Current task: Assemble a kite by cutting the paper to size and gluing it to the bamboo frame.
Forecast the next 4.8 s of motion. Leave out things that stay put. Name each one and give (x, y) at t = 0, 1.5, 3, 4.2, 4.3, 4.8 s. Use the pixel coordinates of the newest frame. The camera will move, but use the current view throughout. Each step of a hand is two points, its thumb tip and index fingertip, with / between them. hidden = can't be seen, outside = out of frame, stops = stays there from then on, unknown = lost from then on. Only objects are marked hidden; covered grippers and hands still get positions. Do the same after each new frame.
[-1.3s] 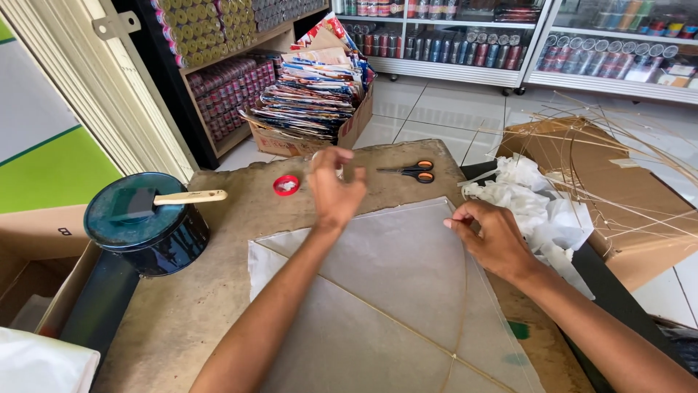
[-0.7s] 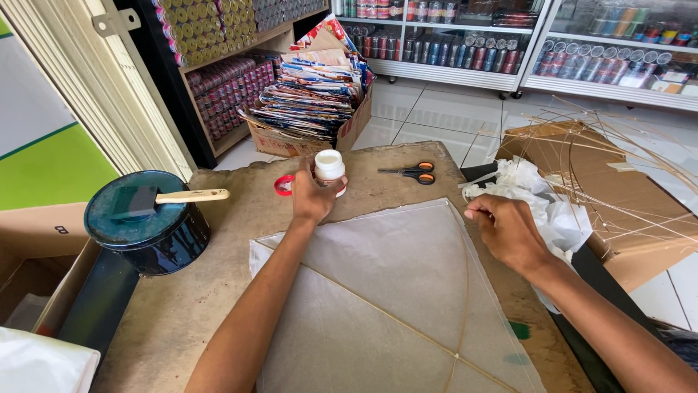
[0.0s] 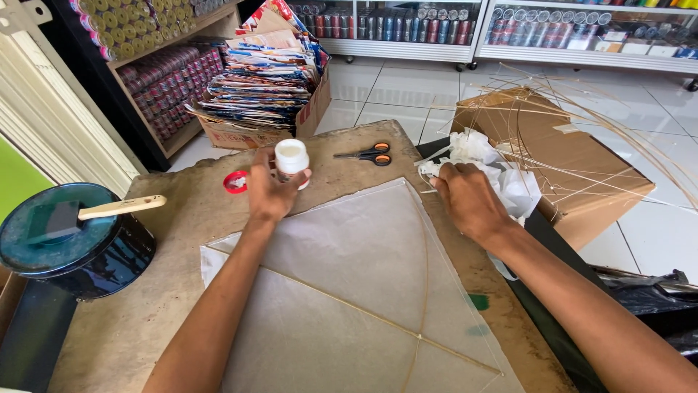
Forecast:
white glue jar with red label: (292, 164) (392, 181) (392, 187) stops
left hand: (306, 173)/(280, 152) (406, 196)/(389, 164) (403, 203)/(388, 170) stops
right hand: (438, 182)/(443, 187) (425, 187)/(428, 191) (439, 185)/(440, 187) (446, 176)/(449, 177) (447, 176)/(448, 177) (447, 169)/(453, 175)

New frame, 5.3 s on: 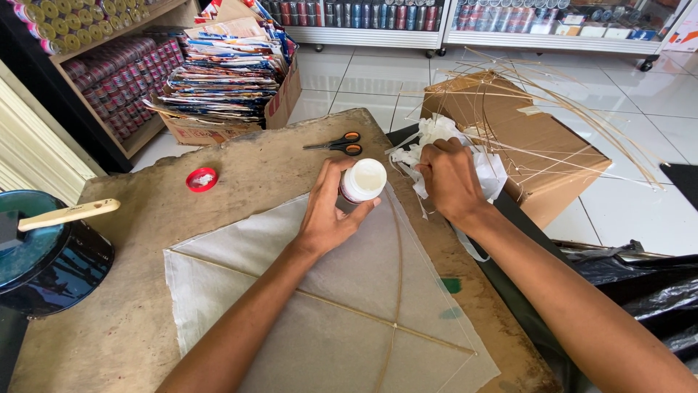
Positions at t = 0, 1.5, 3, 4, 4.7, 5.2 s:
right hand: (419, 169)/(426, 172) (414, 158)/(431, 164) (415, 161)/(414, 154) (419, 166)/(401, 161) (376, 211)/(371, 182) (375, 213)/(371, 182)

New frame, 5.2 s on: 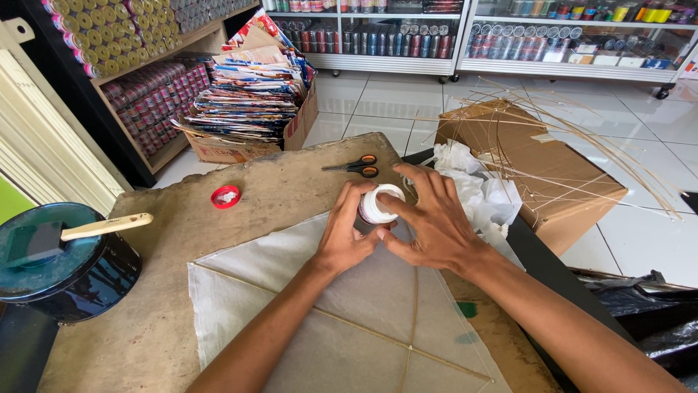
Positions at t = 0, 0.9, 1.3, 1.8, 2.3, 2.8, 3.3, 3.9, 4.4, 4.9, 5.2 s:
white glue jar with red label: (381, 205) (378, 207) (377, 207) (373, 203) (354, 184) (309, 178) stops
white paper kite with bamboo frame: (334, 317) (334, 317) (334, 317) (334, 317) (334, 317) (334, 317) (334, 317) (334, 317) (344, 302) stops
left hand: (384, 224)/(379, 189) (386, 224)/(378, 190) (387, 222)/(379, 190) (385, 216)/(368, 183) (367, 195)/(343, 168) (318, 188)/(293, 166) (301, 185)/(271, 162) (359, 223)/(359, 213) (351, 252)/(358, 250) (324, 297)/(325, 297) (319, 291)/(320, 295)
right hand: (385, 232)/(382, 202) (389, 230)/(387, 202) (387, 238)/(381, 206) (391, 225)/(395, 180) (391, 219)/(398, 172) (396, 225)/(393, 181) (404, 218)/(396, 182) (398, 220)/(391, 182) (400, 223)/(394, 184) (382, 232)/(375, 193) (362, 280)/(351, 232)

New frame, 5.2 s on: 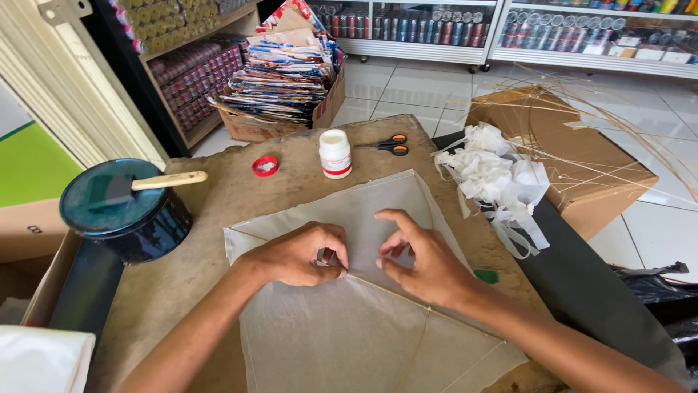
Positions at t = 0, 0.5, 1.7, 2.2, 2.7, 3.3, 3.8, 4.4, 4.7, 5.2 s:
white paper kite with bamboo frame: (358, 286) (331, 299) (339, 309) (342, 302) (338, 305) (337, 306) (339, 307) (340, 303) stops
left hand: (339, 272)/(340, 276) (318, 283)/(320, 288) (376, 195)/(385, 188) (369, 203)/(386, 188) (365, 202)/(385, 189) (364, 203)/(387, 192) stops
right hand: (382, 265)/(374, 218) (359, 298)/(346, 251) (395, 203)/(392, 173) (392, 200)/(390, 178) stops

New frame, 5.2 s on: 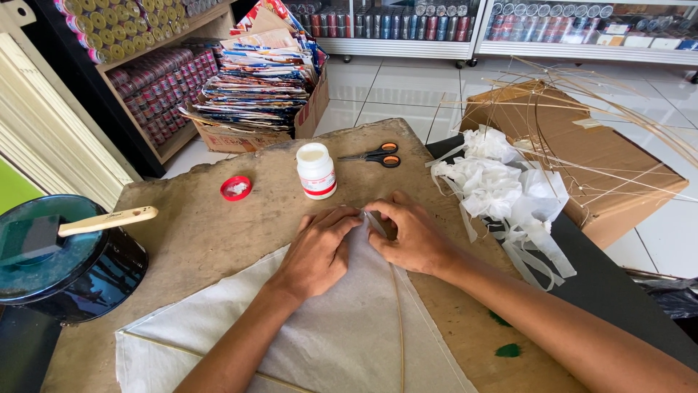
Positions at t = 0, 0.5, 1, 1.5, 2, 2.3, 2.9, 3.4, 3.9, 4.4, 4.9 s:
right hand: (371, 235)/(364, 210) (371, 235)/(366, 210) (372, 233)/(365, 212) (373, 239)/(366, 210) (385, 218)/(367, 211) (388, 216)/(365, 210) (389, 219)/(366, 212) (389, 220)/(366, 212) (392, 224)/(370, 219) (403, 234)/(378, 234) (389, 224)/(368, 214)

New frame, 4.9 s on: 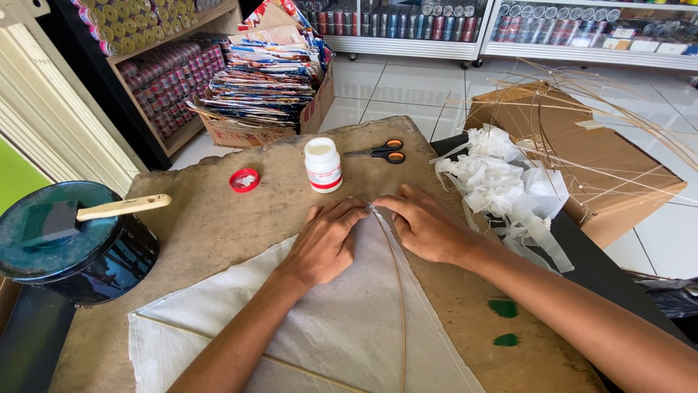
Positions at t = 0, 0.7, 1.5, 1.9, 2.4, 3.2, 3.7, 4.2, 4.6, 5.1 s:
white paper kite with bamboo frame: (320, 351) (319, 352) (317, 351) (317, 351) (317, 350) (317, 351) (330, 344) (356, 337) (367, 335) (368, 339)
left hand: (346, 231)/(369, 221) (347, 231)/(370, 221) (348, 232)/(370, 220) (347, 232)/(369, 221) (347, 233)/(370, 220) (347, 231)/(369, 220) (362, 226)/(386, 215) (389, 225)/(411, 216) (399, 225)/(420, 215) (401, 225)/(425, 215)
right hand: (397, 218)/(376, 208) (397, 219)/(375, 212) (404, 229)/(382, 223) (411, 237)/(388, 233) (398, 230)/(381, 210) (387, 257)/(375, 225) (404, 253)/(395, 217) (430, 252)/(430, 214) (442, 249)/(433, 203) (442, 245)/(429, 202)

